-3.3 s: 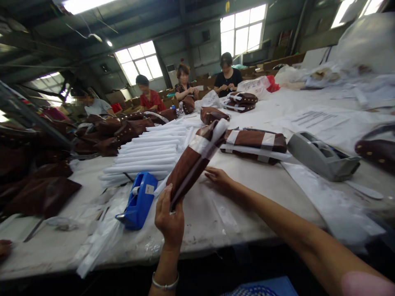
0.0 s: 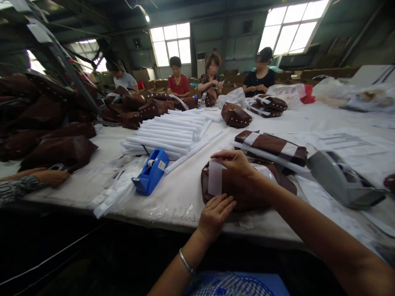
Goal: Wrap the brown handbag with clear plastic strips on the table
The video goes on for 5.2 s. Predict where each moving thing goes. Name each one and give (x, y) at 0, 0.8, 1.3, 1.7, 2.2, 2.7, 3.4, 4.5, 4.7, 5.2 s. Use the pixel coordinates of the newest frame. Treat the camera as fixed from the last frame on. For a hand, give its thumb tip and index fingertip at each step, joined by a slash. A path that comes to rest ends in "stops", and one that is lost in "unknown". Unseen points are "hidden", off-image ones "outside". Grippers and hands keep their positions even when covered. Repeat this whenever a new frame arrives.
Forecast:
brown handbag with plastic bands: (247, 187) (247, 186) (249, 186) (246, 189) (243, 189) (226, 183) (239, 181) stops
clear plastic strip: (215, 178) (231, 200) (230, 196) (230, 192) (233, 207) (233, 205) (225, 198) (226, 199) (225, 197) (223, 189)
left hand: (225, 209)/(235, 202) (223, 209)/(234, 202) (219, 209)/(233, 200) (222, 211)/(233, 205) (223, 213)/(233, 206) (224, 215)/(232, 209) (219, 208)/(228, 199) (218, 209)/(229, 202) (218, 210)/(229, 204) (217, 209)/(228, 200)
right hand: (215, 161)/(211, 158) (257, 229)/(249, 216) (238, 230)/(235, 232) (244, 186)/(238, 179) (217, 169)/(227, 175) (203, 169)/(213, 174) (243, 229)/(238, 217) (243, 256)/(236, 252) (243, 242)/(237, 231) (235, 214)/(229, 215)

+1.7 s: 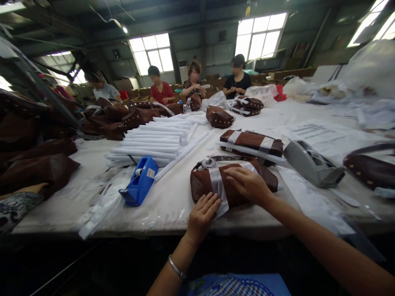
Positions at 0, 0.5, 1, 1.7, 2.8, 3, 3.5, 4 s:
brown handbag with plastic bands: (231, 184) (229, 184) (214, 182) (225, 177) stops
clear plastic strip: (218, 189) (220, 202) (219, 200) (215, 196) (216, 198) (215, 195) (212, 188) (211, 187)
right hand: (228, 181)/(223, 176) (205, 169)/(215, 174) (192, 171)/(202, 175) (233, 223)/(228, 212) (234, 248)/(228, 246) (233, 234)/(226, 225) (224, 210)/(218, 211) (222, 211)/(217, 211)

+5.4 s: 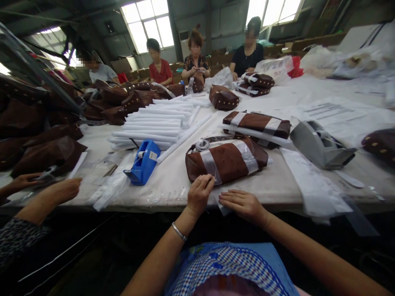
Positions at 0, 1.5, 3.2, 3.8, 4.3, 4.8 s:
brown handbag with plastic bands: (226, 160) (224, 158) (220, 161) (219, 158) (215, 160) (215, 158)
left hand: (211, 185)/(216, 178) (208, 186)/(215, 177) (206, 184)/(216, 175) (207, 186)/(214, 175) (208, 186)/(214, 177) (205, 179)/(212, 171)
right hand: (231, 204)/(220, 202) (209, 165)/(215, 161) (362, 163)/(353, 168) (220, 174)/(224, 176) (208, 168)/(211, 160) (229, 140)/(226, 138)

